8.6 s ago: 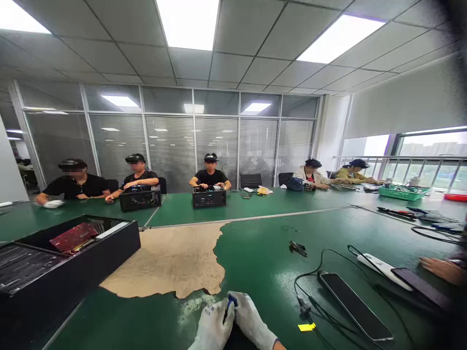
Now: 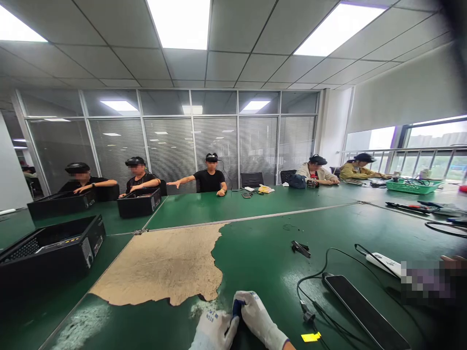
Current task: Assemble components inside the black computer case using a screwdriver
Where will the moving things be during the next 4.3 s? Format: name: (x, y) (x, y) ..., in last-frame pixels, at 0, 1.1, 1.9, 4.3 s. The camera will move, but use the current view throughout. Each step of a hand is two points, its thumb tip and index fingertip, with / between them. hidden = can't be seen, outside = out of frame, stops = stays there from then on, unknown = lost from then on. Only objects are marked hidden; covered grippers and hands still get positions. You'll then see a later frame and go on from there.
left hand: (234, 316)/(230, 331) (235, 316)/(229, 331) (233, 317)/(229, 330) (184, 318)/(191, 302)
right hand: (242, 308)/(233, 309) (242, 308)/(234, 311) (243, 307)/(233, 303) (257, 319)/(248, 313)

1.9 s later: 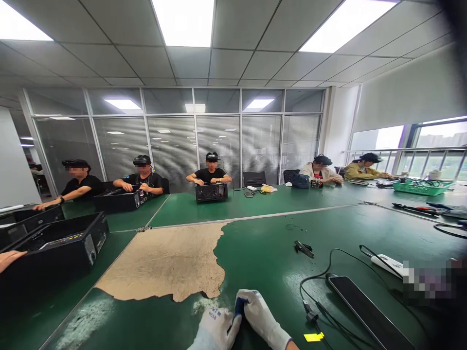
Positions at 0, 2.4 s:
left hand: (236, 314)/(231, 327) (187, 314)/(194, 298)
right hand: (245, 305)/(235, 300) (260, 317)/(250, 311)

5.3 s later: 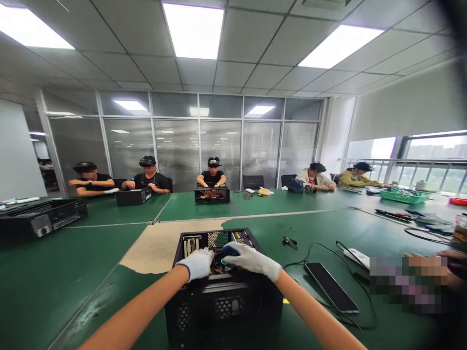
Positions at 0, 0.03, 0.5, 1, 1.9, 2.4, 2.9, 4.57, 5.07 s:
blue-handled screwdriver: (229, 251) (236, 243) hidden hidden hidden hidden hidden hidden hidden
black computer case with perforated front: (223, 287) (223, 287) (176, 281) (91, 241) hidden hidden hidden hidden hidden
green RAM stick: hidden hidden hidden (193, 257) hidden hidden (186, 221) hidden hidden
left hand: (221, 266)/(217, 257) (220, 266)/(218, 258) (169, 265)/(174, 267) (223, 292)/(219, 299) (236, 333)/(230, 330) unknown
right hand: (229, 259)/(226, 254) (237, 254)/(234, 249) (209, 273)/(208, 263) (207, 289)/(209, 286) (202, 263)/(199, 265) (191, 273)/(188, 275) (193, 224)/(189, 224) (220, 259)/(218, 260) (210, 247)/(209, 240)

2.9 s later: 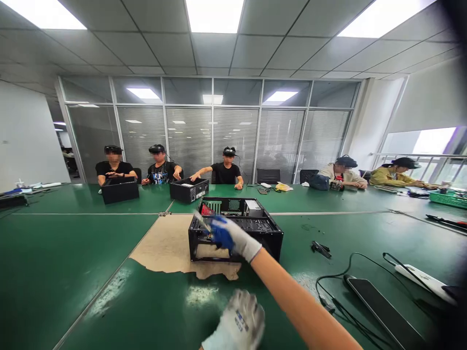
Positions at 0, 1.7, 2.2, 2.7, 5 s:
left hand: (259, 326)/(259, 308) (237, 270)/(231, 267) (237, 237)/(242, 237) (230, 238)/(235, 235) (258, 309)/(255, 314)
right hand: (210, 224)/(204, 223) (241, 267)/(239, 268) (230, 254)/(228, 244) (230, 253)/(229, 241) (248, 285)/(260, 298)

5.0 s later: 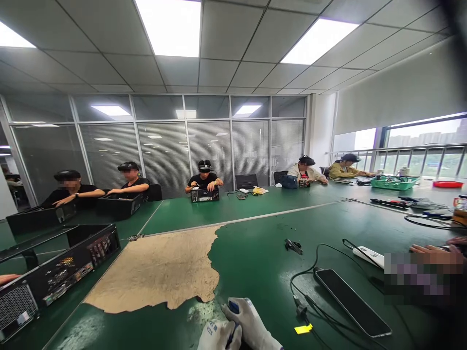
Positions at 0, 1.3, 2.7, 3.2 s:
left hand: (235, 331)/(234, 337) (238, 328)/(236, 348) stops

